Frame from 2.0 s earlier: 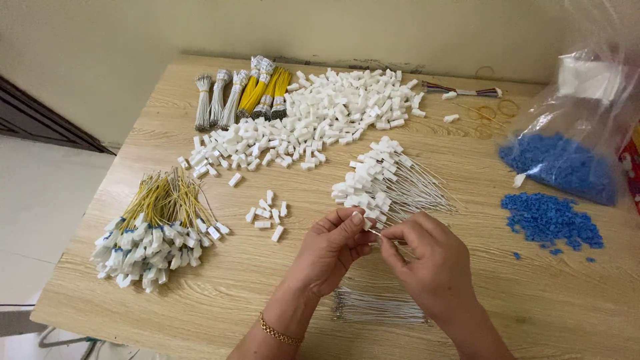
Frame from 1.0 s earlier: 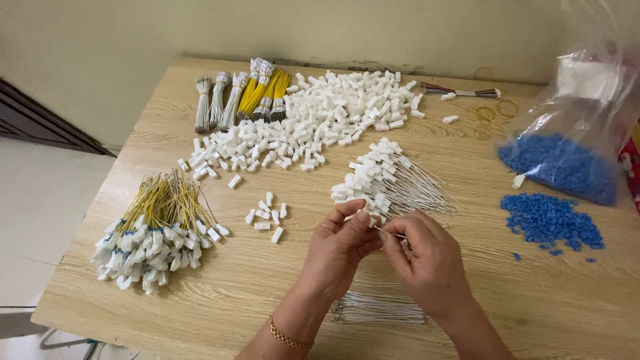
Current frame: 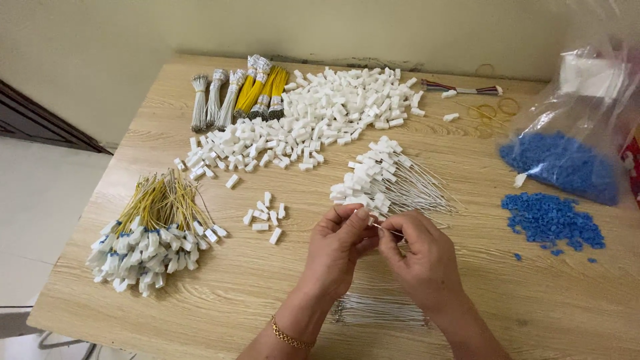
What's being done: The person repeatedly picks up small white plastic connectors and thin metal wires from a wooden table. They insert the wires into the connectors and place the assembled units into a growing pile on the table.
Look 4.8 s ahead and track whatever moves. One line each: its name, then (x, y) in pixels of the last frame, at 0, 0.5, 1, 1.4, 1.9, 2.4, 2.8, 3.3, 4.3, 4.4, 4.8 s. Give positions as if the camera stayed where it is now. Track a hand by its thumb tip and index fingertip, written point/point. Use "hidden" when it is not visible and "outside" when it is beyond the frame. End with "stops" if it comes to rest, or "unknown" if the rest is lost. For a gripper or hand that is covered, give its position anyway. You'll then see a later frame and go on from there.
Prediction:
white plastic connector: (275, 236) (275, 236) (275, 236) (292, 240) (312, 246) (326, 242) (338, 239) (353, 235) (356, 229) (355, 229) (364, 229)
small bunch of white wires: hidden hidden hidden (354, 297) (375, 243) (388, 250) (400, 241) (394, 237) (402, 234) (403, 234) (395, 239)
left hand: (361, 212)/(362, 210) (365, 218)/(365, 212) (282, 231)/(272, 213) (284, 224)/(276, 215) (320, 245)/(324, 232) (355, 210)/(358, 201) (341, 215)/(345, 207) (362, 231)/(368, 232) (360, 234)/(362, 218) (361, 233)/(364, 214) (355, 220)/(360, 214)
right hand: (382, 235)/(387, 226) (381, 234)/(385, 226) (356, 291)/(361, 275) (356, 302)/(368, 295) (382, 254)/(382, 247) (379, 254)/(378, 245) (388, 245)/(385, 240) (385, 243)/(384, 235) (390, 240)/(390, 231) (391, 241)/(391, 231) (385, 244)/(387, 234)

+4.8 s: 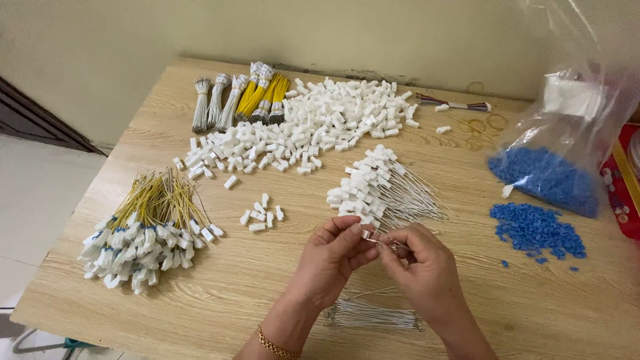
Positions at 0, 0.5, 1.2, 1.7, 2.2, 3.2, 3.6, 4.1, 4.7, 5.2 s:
white plastic connector: (279, 213) (279, 213) (279, 213) (313, 219) (354, 225) (367, 233) (367, 234) (366, 235) (370, 232) (358, 228)
small bunch of white wires: (392, 245) (389, 243) (386, 245) (392, 217) (393, 234) (395, 236) (394, 240) (394, 242) (394, 238) (383, 233)
left hand: (353, 226)/(357, 220) (357, 230)/(357, 223) (361, 230)/(358, 225) (280, 216)/(277, 210) (357, 228)/(362, 218) (356, 228)/(359, 220) (356, 230)/(362, 227) (353, 229)/(360, 227) (359, 227)/(365, 226) (357, 223)/(360, 221)
right hand: (382, 250)/(384, 240) (380, 251)/(380, 239) (377, 247)/(381, 241) (390, 225)/(390, 205) (386, 239)/(385, 235) (387, 241)/(389, 234) (387, 246)/(387, 237) (388, 249)/(388, 239) (387, 242)/(392, 234) (375, 236)/(378, 231)

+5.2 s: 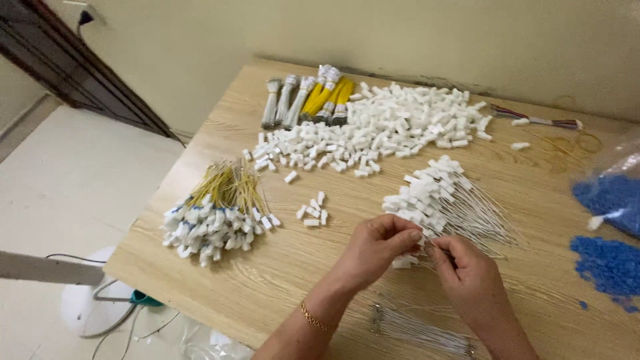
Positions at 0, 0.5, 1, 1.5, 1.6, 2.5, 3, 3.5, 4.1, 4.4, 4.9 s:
white plastic connector: (321, 198) (360, 209) (411, 222) (424, 237) (423, 235) (432, 242) hidden hidden hidden hidden hidden
small bunch of white wires: (440, 250) (452, 238) (459, 251) (449, 251) (450, 251) (455, 254) (441, 256) hidden hidden hidden hidden
bunch of white wires: hidden hidden hidden hidden hidden hidden hidden (390, 331) (436, 274) (446, 273) (462, 270)
left hand: (415, 235)/(417, 233) (325, 198)/(323, 193) (409, 223)/(416, 213) (418, 231)/(421, 225) (415, 230)/(420, 224) (425, 237)/(425, 233) (399, 233)/(396, 212) (369, 249)/(367, 232) (383, 267)/(380, 246) (435, 272)/(441, 250) (319, 195)/(313, 182)
right hand: (431, 251)/(435, 246) (451, 251)/(449, 228) (450, 255)/(448, 247) (446, 256)/(450, 250) (446, 256)/(451, 251) (443, 253)/(448, 251) (437, 268)/(440, 245) (396, 341)/(405, 327) (432, 285)/(433, 274) (428, 300)/(426, 291) (448, 276)/(453, 271)

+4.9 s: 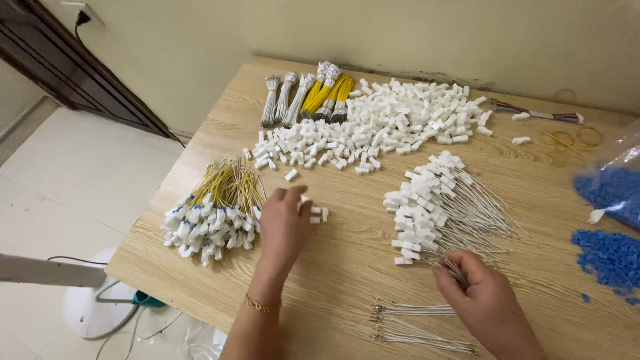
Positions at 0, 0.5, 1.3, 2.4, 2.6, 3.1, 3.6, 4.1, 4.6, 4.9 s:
white plastic connector: (325, 214) (354, 223) (414, 241) (415, 240) hidden hidden hidden hidden hidden hidden
white plastic connector: (315, 220) (315, 220) (315, 220) (315, 220) (315, 220) (315, 220) (315, 220) (315, 220) (372, 263) (407, 237)
bunch of white wires: (449, 266) (442, 264) (440, 258) (432, 249) (437, 244) (450, 246) (449, 251) (442, 256) stops
left hand: (307, 201)/(301, 188) (319, 217)/(317, 213) (398, 235)/(404, 228) (409, 236)/(408, 228) (339, 219)/(330, 202) (303, 209)/(301, 208) (325, 214)/(325, 210) (339, 232)/(341, 217) (375, 274)/(372, 265) (400, 242)/(406, 229)
right hand: (436, 273)/(441, 267) (427, 268)/(424, 259) (430, 260)/(433, 253) (433, 251)/(427, 241) (438, 247)/(434, 238) (440, 250)/(440, 246) (433, 255)/(431, 245) (428, 262)/(423, 252) (429, 262)/(424, 255) (428, 265)/(426, 257)

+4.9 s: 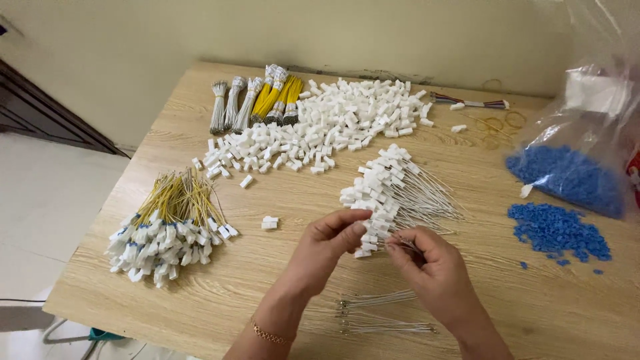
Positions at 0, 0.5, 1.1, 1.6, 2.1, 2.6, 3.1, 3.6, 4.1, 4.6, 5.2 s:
white plastic connector: (364, 226) (374, 235) (378, 237) (382, 234) hidden hidden hidden hidden hidden hidden hidden
white plastic connector: (309, 229) (309, 229) (309, 229) (309, 229) (309, 229) (331, 223) (369, 225) (371, 225) (368, 224) (372, 226) hidden
white plastic connector: (269, 225) (269, 225) (269, 225) (269, 225) (269, 225) (269, 225) (269, 225) (269, 225) (269, 225) (269, 225) (286, 222)
bunch of white wires: (405, 244) (405, 247) (399, 247) (399, 244) (406, 221) (408, 237) (404, 239) (407, 236) (404, 237) (396, 240) (409, 223)
left hand: (363, 230)/(368, 217) (362, 222)/(365, 228) (371, 229)/(372, 234) (372, 230)/(371, 233) (323, 224)/(310, 205) (337, 231)/(336, 216) (361, 224)/(365, 213) (362, 227)/(362, 218) (363, 226)/(361, 217) (369, 229)/(368, 219) (281, 222)/(267, 204)
right hand: (392, 251)/(390, 243) (392, 251)/(397, 242) (388, 251)/(392, 240) (386, 250)/(391, 245) (401, 221)/(397, 213) (396, 242)/(393, 237) (390, 244)/(389, 237) (391, 238)/(394, 237) (390, 239)/(393, 235) (385, 242)/(393, 236) (404, 224)/(403, 218)

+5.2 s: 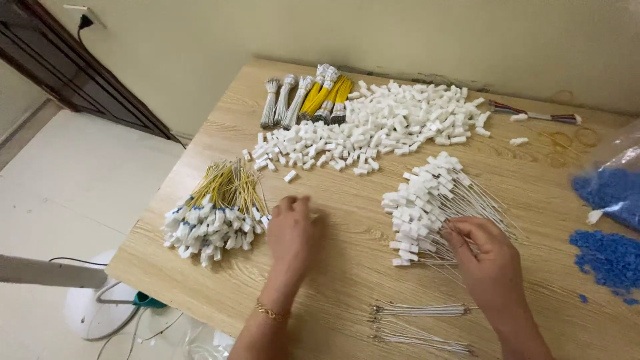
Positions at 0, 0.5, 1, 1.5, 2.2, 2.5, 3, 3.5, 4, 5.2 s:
white plastic connector: (327, 217) (341, 216) (415, 243) (410, 239) (415, 243) (417, 243) (415, 243) hidden hidden hidden
white plastic connector: (347, 217) (347, 217) (347, 217) (347, 217) (347, 217) (347, 217) (347, 217) (370, 219) (389, 220) (446, 234)
bunch of white wires: (455, 233) (453, 237) (447, 251) (448, 252) (445, 257) (441, 251) (441, 256) (464, 228) (442, 246) (438, 248)
left hand: (319, 217)/(307, 197) (334, 218)/(329, 216) (408, 254)/(411, 240) (400, 245)/(407, 233) (407, 249)/(413, 238) (411, 248)/(417, 240) (409, 249)/(414, 239) (330, 217)/(310, 199) (378, 226)/(380, 214) (411, 234)/(411, 226)
right hand: (449, 233)/(448, 227) (441, 242)/(439, 232) (429, 258)/(425, 245) (433, 256)/(433, 246) (430, 260)/(431, 248) (431, 256)/(431, 245) (428, 258)/(428, 252) (467, 226)/(459, 223) (428, 247)/(426, 244) (427, 254)/(430, 246)

